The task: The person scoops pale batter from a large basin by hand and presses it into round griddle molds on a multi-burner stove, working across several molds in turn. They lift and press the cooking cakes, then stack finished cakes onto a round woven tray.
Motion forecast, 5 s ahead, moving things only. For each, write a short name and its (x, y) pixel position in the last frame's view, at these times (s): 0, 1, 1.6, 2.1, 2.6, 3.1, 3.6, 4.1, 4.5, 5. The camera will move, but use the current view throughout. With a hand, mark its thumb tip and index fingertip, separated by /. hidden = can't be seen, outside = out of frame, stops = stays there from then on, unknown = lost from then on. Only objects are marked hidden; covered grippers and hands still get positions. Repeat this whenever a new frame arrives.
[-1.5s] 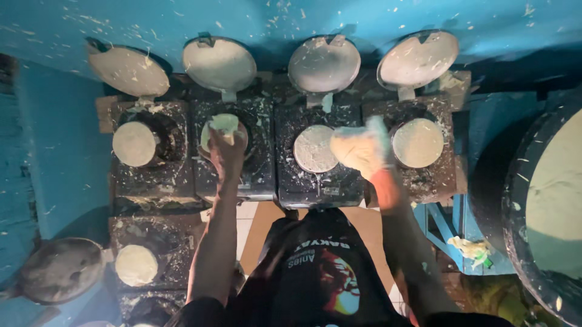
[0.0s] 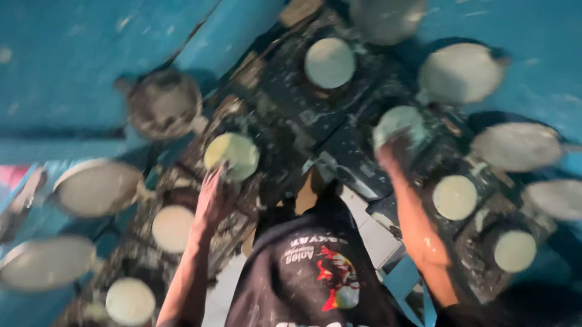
lump of pale sticky batter: (400, 129) (446, 134) (467, 158) (443, 172) (430, 183) (474, 212) (458, 201) (436, 193) (412, 138) (324, 54)
stack of thin yellowish round cakes: (232, 155) (467, 88) (467, 88) (467, 88) (467, 88) (467, 88) (467, 88) (467, 88) (467, 88) (211, 144)
thin pale round cake: (329, 63) (329, 63) (329, 63) (329, 63) (329, 63) (329, 63) (330, 64) (331, 12) (214, 90) hidden
left hand: (232, 188)/(225, 161) (309, 110)/(313, 84) (347, 52)/(342, 16) (303, 30)/(306, 34) (323, 15)/(317, 18) (333, 45)/(335, 28) (316, 72)/(321, 64) outside (222, 124)/(219, 117) (240, 182)/(235, 170)
right hand: (380, 136)/(392, 127) (440, 131)/(447, 127) (502, 146)/(467, 137) (475, 162)/(443, 154) (453, 179)/(431, 162) (495, 205)/(468, 179) (482, 198)/(448, 178) (424, 198)/(416, 180) (425, 126)/(416, 118) (306, 66)/(312, 50)

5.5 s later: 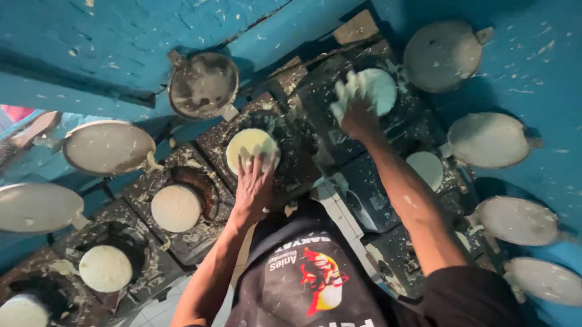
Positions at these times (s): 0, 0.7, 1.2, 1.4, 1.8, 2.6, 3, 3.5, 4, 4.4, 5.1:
lump of pale sticky batter: (362, 91) (377, 80) (395, 72) (420, 70) (428, 102) (245, 139) (255, 148) (243, 157) (262, 135) (303, 86) (249, 161)
stack of thin yellowish round cakes: (252, 152) (252, 151) (252, 151) (251, 152) (252, 151) (166, 208) (171, 205) (170, 202) (172, 206) (172, 205) (101, 200)
left hand: (268, 190)/(272, 152) (267, 190)/(262, 152) (266, 191)/(263, 156) (265, 191)/(262, 157) (264, 187)/(266, 153) (167, 219)/(150, 190) (180, 235)/(166, 211) (183, 216)/(151, 187) (187, 241)/(167, 211) (189, 239)/(170, 210) (100, 219)/(45, 206)
right hand: (341, 105)/(347, 83) (369, 74)/(380, 62) (413, 52)/(411, 49) (421, 67)/(422, 62) (426, 99)/(423, 92) (245, 150)/(240, 137) (253, 165)/(256, 151) (237, 162)/(241, 140) (251, 135)/(259, 118) (308, 85)/(302, 82) (247, 146)/(234, 148)

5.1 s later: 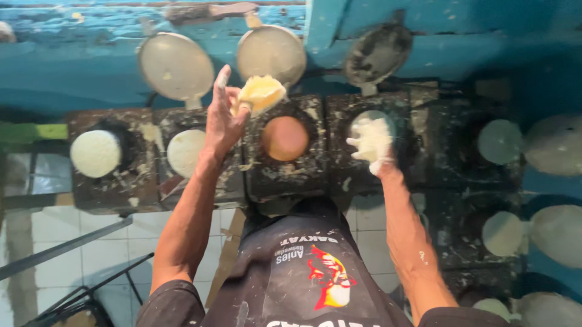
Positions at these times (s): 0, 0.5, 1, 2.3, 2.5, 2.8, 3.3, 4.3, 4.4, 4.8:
lump of pale sticky batter: (371, 139) (282, 135) (277, 137) (330, 138) (321, 150) (261, 161) (198, 153) (217, 144) (202, 142) (244, 134)
stack of thin yellowish round cakes: (260, 94) (191, 151) (191, 151) (193, 152) (190, 149) (112, 111) (85, 150) (88, 152) (87, 152) (93, 152)
left hand: (248, 109)/(226, 70) (194, 175)/(187, 146) (204, 179)/(207, 149) (206, 187)/(203, 157) (197, 171)/(184, 140) (105, 123)/(76, 85) (98, 181)/(83, 152) (100, 187)/(87, 151) (103, 177)/(85, 146) (126, 171)/(95, 144)
right hand: (382, 126)/(363, 122) (263, 154)/(268, 136) (258, 152)/(262, 133) (366, 125)/(342, 114) (344, 129)/(318, 130) (263, 149)/(255, 149) (181, 175)/(186, 157) (192, 143)/(207, 130) (182, 148)/(196, 134) (265, 113)/(245, 114)

